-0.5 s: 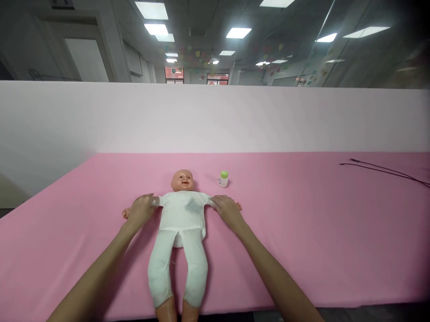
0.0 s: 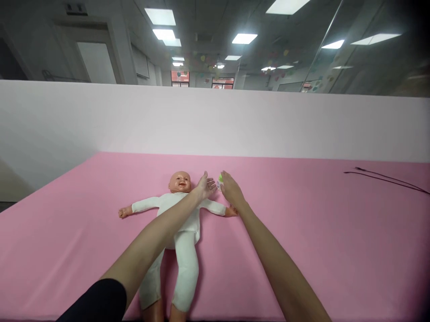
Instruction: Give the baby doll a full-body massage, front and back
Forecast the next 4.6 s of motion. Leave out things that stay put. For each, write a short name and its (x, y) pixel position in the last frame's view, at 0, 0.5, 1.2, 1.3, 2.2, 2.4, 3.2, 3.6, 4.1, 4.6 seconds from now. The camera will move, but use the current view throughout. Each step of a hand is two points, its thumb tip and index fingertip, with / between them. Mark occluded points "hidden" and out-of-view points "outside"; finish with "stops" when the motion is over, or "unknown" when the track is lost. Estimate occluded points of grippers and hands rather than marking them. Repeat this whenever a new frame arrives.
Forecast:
left hand: (207, 171)/(214, 177) (203, 169)/(217, 173) (168, 176)/(184, 170) (171, 178)/(186, 172) (175, 171)/(180, 178) (181, 175)/(179, 180) (179, 174)/(178, 181) (178, 174)/(177, 182) (180, 192)/(182, 177) unknown
right hand: (223, 184)/(220, 173) (199, 183)/(203, 170) (161, 197)/(170, 171) (162, 194)/(169, 171) unknown

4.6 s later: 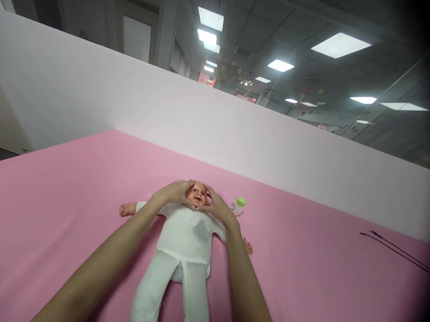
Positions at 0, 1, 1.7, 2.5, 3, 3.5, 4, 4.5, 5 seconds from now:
right hand: (197, 209)/(200, 183) (205, 193)/(205, 183) (223, 233)/(225, 237) (246, 231)/(244, 229) (202, 246)/(195, 236) (229, 227)/(231, 217) (218, 233)/(220, 220) (218, 237)/(216, 225) (227, 228)/(228, 227)

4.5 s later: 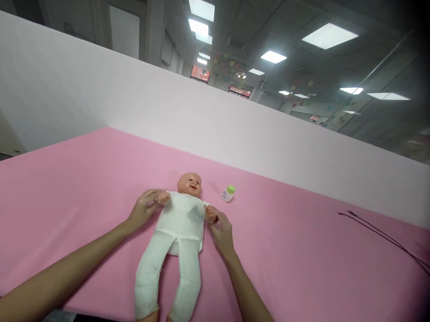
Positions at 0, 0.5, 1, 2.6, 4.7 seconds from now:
baby doll in white suit: (181, 223) (181, 222) (181, 222) (177, 217) (178, 245)
left hand: (161, 199)/(166, 195) (155, 191)/(155, 190) (160, 207)/(171, 207) (142, 190)/(133, 187) (187, 195)/(211, 192)
right hand: (209, 218)/(208, 208) (217, 210)/(219, 210) (205, 224)/(197, 216) unknown

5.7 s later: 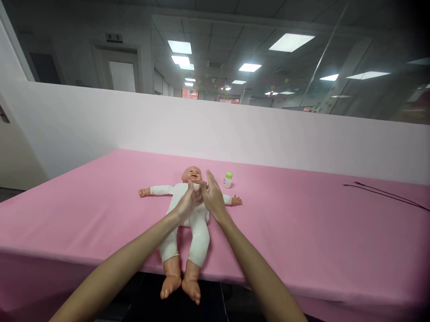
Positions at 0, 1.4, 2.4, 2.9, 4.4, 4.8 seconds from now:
left hand: (194, 178)/(211, 184) (159, 190)/(154, 188) unknown
right hand: (201, 180)/(206, 170) (236, 196)/(239, 199) (216, 211)/(211, 213) (211, 182)/(212, 184) (211, 184)/(211, 188) (213, 211)/(208, 206)

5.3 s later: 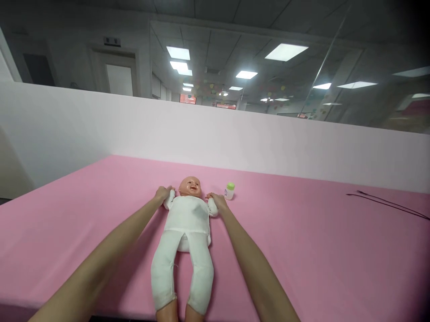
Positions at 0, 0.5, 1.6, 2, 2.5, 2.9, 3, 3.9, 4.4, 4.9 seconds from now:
left hand: (176, 185)/(171, 191) (155, 230)/(163, 227) (160, 216)/(165, 211) (165, 212)/(168, 209) (173, 186)/(168, 191) (146, 196)/(138, 202) (142, 200)/(130, 208) (220, 173)/(227, 181) unknown
right hand: (207, 192)/(206, 196) (218, 236)/(211, 229) (215, 218)/(209, 211) (212, 214)/(208, 206) (207, 194)/(207, 197) (232, 201)/(237, 209) (233, 205)/(241, 215) (233, 193)/(228, 181) (214, 188)/(219, 175) (162, 224)/(173, 187)

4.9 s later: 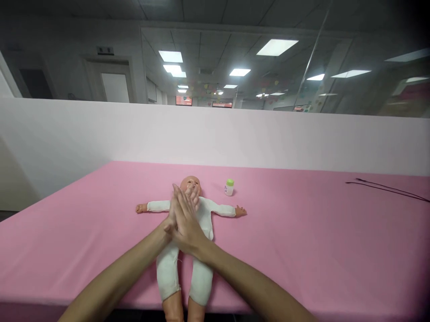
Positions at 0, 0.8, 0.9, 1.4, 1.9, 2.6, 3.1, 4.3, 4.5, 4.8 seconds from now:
left hand: (173, 184)/(185, 176) (159, 218)/(183, 196) (171, 217)/(189, 198) (191, 211)/(192, 203) (188, 208)/(179, 198) (196, 207)/(190, 196) (184, 219)/(179, 207) (192, 228)/(189, 212) (198, 212)/(193, 201) (187, 208)/(178, 199)
right hand: (165, 221)/(174, 186) (151, 265)/(168, 211) (162, 240)/(171, 203) (189, 216)/(187, 204) (198, 208)/(203, 199) (190, 208)/(189, 196) (194, 216)/(200, 203) (193, 221)/(193, 209) unknown

